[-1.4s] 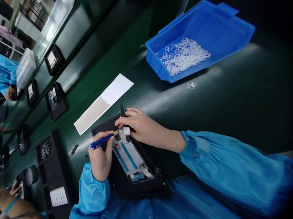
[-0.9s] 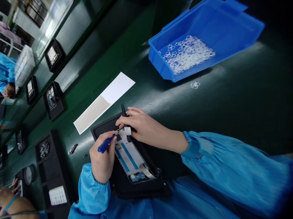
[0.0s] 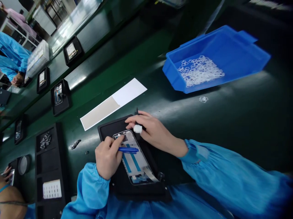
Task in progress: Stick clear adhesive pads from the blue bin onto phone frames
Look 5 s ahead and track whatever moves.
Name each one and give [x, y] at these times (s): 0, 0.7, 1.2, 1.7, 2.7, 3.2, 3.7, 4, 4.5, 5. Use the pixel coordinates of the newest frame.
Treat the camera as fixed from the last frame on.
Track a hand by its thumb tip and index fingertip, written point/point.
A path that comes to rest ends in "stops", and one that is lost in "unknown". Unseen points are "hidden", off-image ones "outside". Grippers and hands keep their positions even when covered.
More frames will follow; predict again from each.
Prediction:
blue pen-shaped tool with cream tip: [127, 150] [129, 138] [124, 116] [124, 116] [120, 125] [120, 126] [122, 125] [123, 125] [123, 125] [113, 179]
black tweezers with white wrap: [138, 125] [150, 98] [132, 95] [133, 95] [142, 125] [142, 125] [143, 126] [142, 127] [141, 130] [148, 128]
left hand: [114, 144]/[121, 137] [118, 133]/[123, 124] [114, 115]/[122, 109] [114, 115]/[123, 110] [123, 129]/[120, 134] [122, 131]/[122, 134] [121, 132]/[122, 133] [122, 132]/[122, 132] [122, 131]/[121, 130] [113, 178]/[109, 160]
right hand: [134, 123]/[125, 124] [133, 99]/[134, 100] [122, 99]/[126, 100] [124, 99]/[127, 100] [128, 126]/[133, 132] [129, 126]/[132, 131] [130, 127]/[135, 133] [129, 129]/[135, 133] [128, 130]/[134, 133] [135, 124]/[132, 123]

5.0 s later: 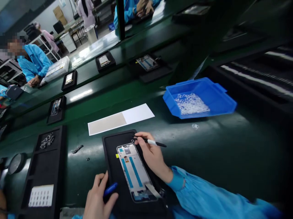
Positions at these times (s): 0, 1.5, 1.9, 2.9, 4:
blue pen-shaped tool with cream tip: [110, 190] [65, 113] [76, 130] [125, 204] [81, 159]
black tweezers with white wrap: [151, 142] [156, 127] [157, 129] [126, 129] [130, 121]
black tray with phone frame: [134, 172] [60, 112] stops
black tray with phone frame: [56, 109] [55, 104] [120, 174] [131, 179] [128, 174]
left hand: [110, 188]/[108, 170] [64, 116]/[64, 111] [123, 214]/[135, 213] [127, 195]/[123, 181] [85, 158]/[85, 156]
right hand: [140, 136]/[136, 135] [147, 122]/[140, 120] [149, 124]/[148, 117] [128, 132]/[120, 128] [123, 126]/[121, 120]

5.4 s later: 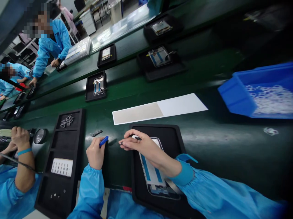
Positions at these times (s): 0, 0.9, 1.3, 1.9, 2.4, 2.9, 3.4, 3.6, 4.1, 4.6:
blue pen-shaped tool with cream tip: [103, 142] [105, 143] [86, 161] [107, 176] [106, 150] [106, 153] [112, 159] [110, 149] [110, 143] [121, 143]
black tweezers with white wrap: [136, 137] [145, 139] [147, 139] [145, 146] [150, 139] [153, 144] [153, 142] [154, 142] outside [190, 129]
left hand: [104, 139]/[105, 139] [100, 142]/[103, 138] [91, 148]/[100, 148] [114, 174]/[120, 163] [113, 146]/[113, 145] [116, 146]/[115, 148] [122, 150]/[122, 152] [118, 145]/[115, 146] [115, 142]/[111, 139] [132, 143]/[126, 140]
right hand: [121, 141]/[126, 138] [130, 142]/[132, 138] [130, 142]/[133, 139] [129, 146]/[131, 141] [133, 139]/[134, 136] [134, 142]/[138, 136] [138, 141]/[141, 135] [139, 142]/[142, 136] outside [184, 129]/[178, 127]

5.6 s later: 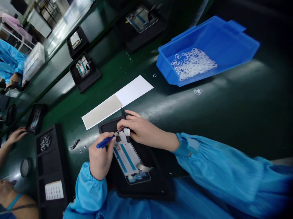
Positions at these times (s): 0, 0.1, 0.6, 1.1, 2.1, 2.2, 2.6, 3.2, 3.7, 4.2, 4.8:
blue pen-shaped tool with cream tip: [107, 141] [107, 141] [113, 144] [117, 150] [112, 147] [112, 147] [76, 148] [127, 146] [118, 107] [123, 111] [104, 113]
black tweezers with white wrap: [126, 128] [126, 128] [126, 128] [126, 128] [126, 129] [127, 129] [126, 129] [150, 104] [133, 86] [131, 87] [140, 112]
white and beige adhesive sheet: [117, 101] [117, 101] [117, 101] [117, 101] [117, 101] [117, 101] [117, 101] [117, 101] [114, 104] [117, 106] [115, 109]
left hand: [113, 138]/[113, 135] [114, 138]/[113, 135] [115, 139]/[117, 136] [116, 141]/[120, 140] [117, 139]/[117, 140] [117, 139]/[117, 140] [89, 139]/[92, 141] [114, 145]/[119, 136] [112, 112]/[116, 102] [114, 113]/[121, 105] [106, 116]/[108, 112]
right hand: [128, 127]/[121, 132] [129, 127]/[121, 132] [129, 128]/[120, 132] [129, 128]/[121, 133] [130, 128]/[122, 132] [129, 128]/[122, 133] [128, 130]/[121, 133] [137, 101]/[131, 102] [121, 87]/[127, 91] [120, 91]/[125, 92] [125, 112]/[133, 116]

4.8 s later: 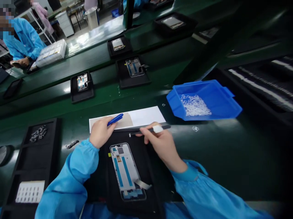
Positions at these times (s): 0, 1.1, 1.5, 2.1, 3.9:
blue pen-shaped tool with cream tip: [114, 120] [120, 137] [123, 138] [122, 137] hidden
black tweezers with white wrap: [153, 130] [139, 140] [140, 141] [139, 144] [161, 138]
left hand: [116, 124]/[117, 121] [119, 143]/[120, 145] stops
right hand: [139, 126]/[144, 132] [127, 139]/[131, 143] [128, 139]/[131, 143] [127, 142]/[131, 146] [146, 130]/[146, 129]

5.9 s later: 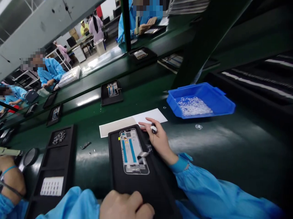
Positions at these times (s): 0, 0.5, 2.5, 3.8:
blue pen-shaped tool with cream tip: hidden [104, 172] [96, 147] [107, 145]
black tweezers with white wrap: [153, 128] [145, 138] hidden [131, 142]
right hand: [144, 125]/[144, 119] [136, 136]/[134, 130] unknown

